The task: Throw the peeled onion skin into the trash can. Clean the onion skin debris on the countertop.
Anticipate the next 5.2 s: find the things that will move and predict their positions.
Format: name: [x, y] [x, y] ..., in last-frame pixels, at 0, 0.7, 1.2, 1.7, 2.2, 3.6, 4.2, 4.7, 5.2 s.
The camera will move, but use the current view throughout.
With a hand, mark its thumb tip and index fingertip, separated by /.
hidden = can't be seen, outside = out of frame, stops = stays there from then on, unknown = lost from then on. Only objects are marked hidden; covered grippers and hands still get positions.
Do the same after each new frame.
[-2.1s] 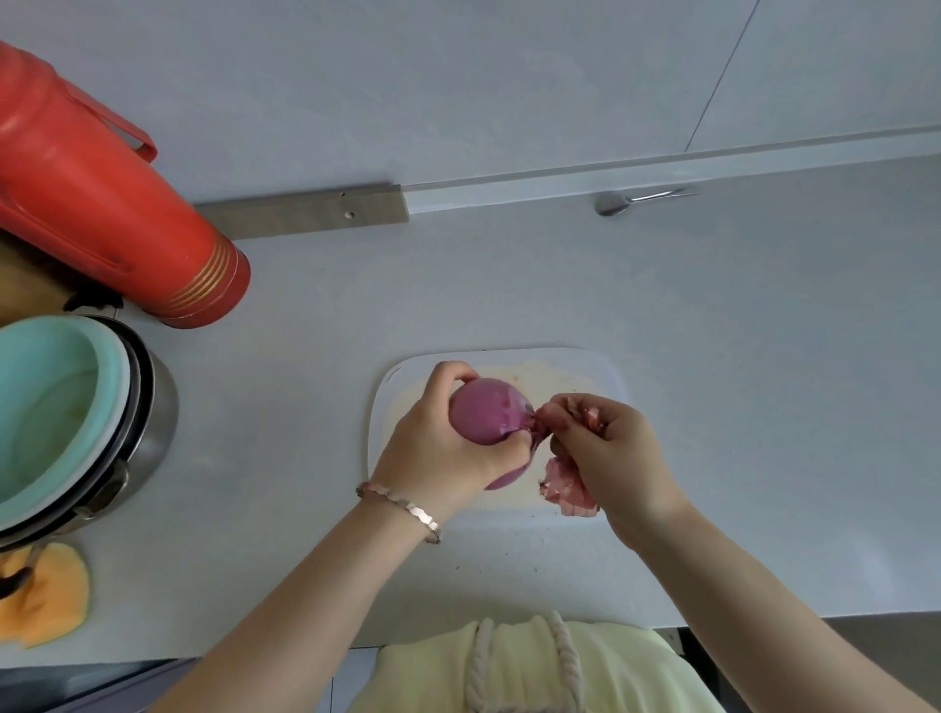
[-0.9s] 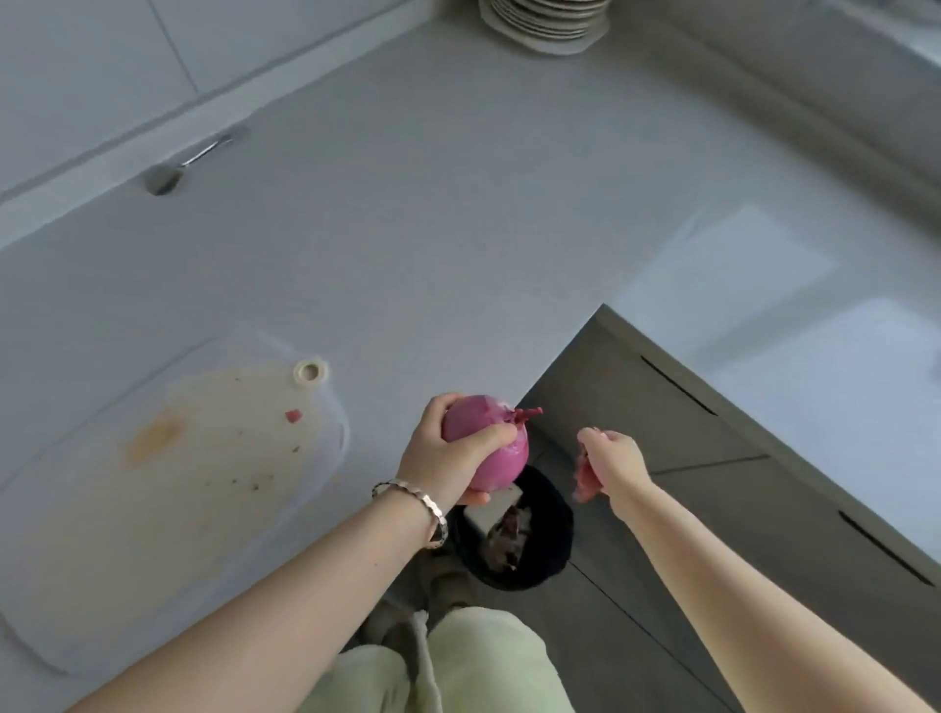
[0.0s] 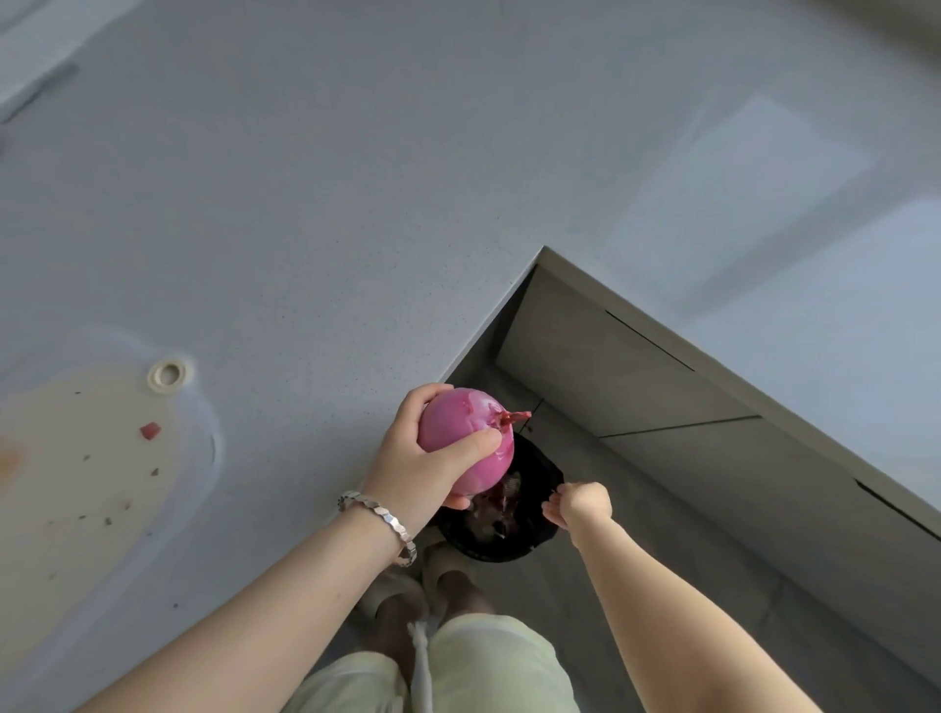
red onion: [466, 440] [455, 473] [252, 502] outside outside outside outside outside outside
small red onion skin scrap: [150, 431] [150, 431] [150, 431] [150, 431] [150, 431] [134, 561] hidden hidden [142, 663]
left hand: [495, 431]/[461, 381] [482, 464]/[448, 413] [269, 480]/[244, 444] outside outside outside outside outside outside
right hand: [557, 496]/[548, 495] [544, 500]/[543, 508] [440, 430]/[412, 429] [59, 466]/[104, 380] [5, 446]/[36, 364] outside/[21, 664] [128, 628]/[152, 547] [111, 610]/[164, 540] [90, 661]/[106, 582]

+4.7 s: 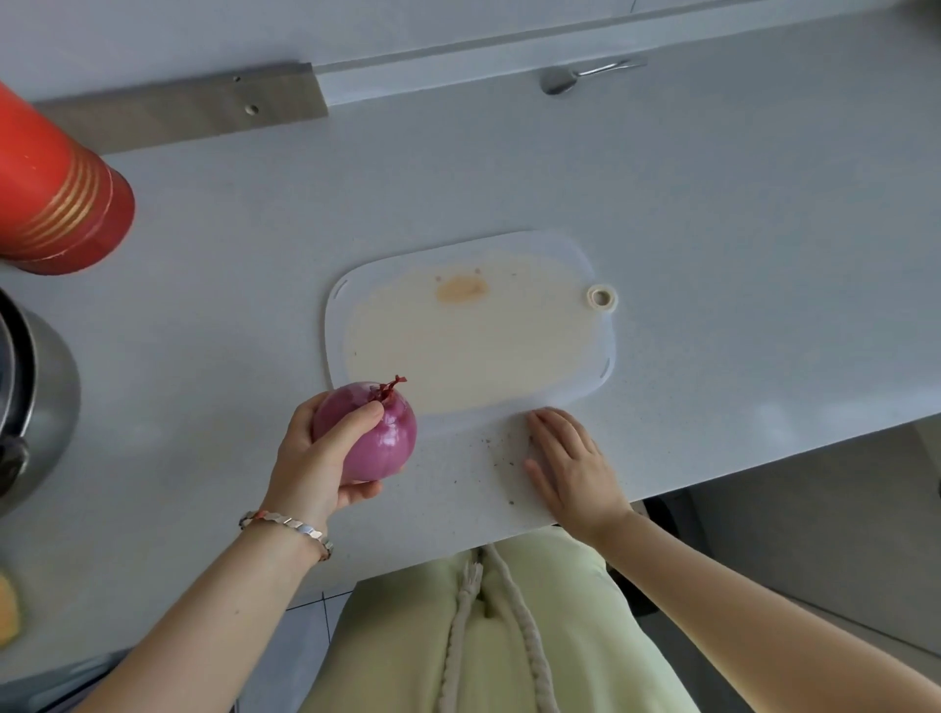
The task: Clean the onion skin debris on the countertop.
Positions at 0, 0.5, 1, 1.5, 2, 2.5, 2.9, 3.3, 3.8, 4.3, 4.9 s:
red onion: [365, 431] [371, 444] [376, 452] [384, 455] [401, 453] [440, 431] [466, 435] [525, 458] [562, 456] [456, 417] [565, 424]
small red onion skin scrap: hidden [511, 491] [511, 491] [521, 497] [532, 504] hidden hidden hidden hidden hidden hidden
left hand: [378, 410]/[354, 390] [383, 422]/[360, 403] [388, 429]/[363, 410] [403, 435]/[374, 412] [420, 428]/[390, 411] [469, 412]/[437, 392] [493, 414]/[468, 394] [550, 438]/[524, 415] [592, 439]/[558, 411] [474, 393]/[454, 377] [598, 409]/[565, 381]
right hand: [526, 445]/[535, 418] [511, 469]/[507, 420] [514, 446]/[519, 413] [493, 490]/[476, 444] [529, 499]/[530, 437] [530, 520]/[513, 504] [547, 520]/[539, 526] [685, 527]/[677, 521] [751, 577]/[755, 581] [456, 479]/[483, 432] [738, 570]/[741, 552]

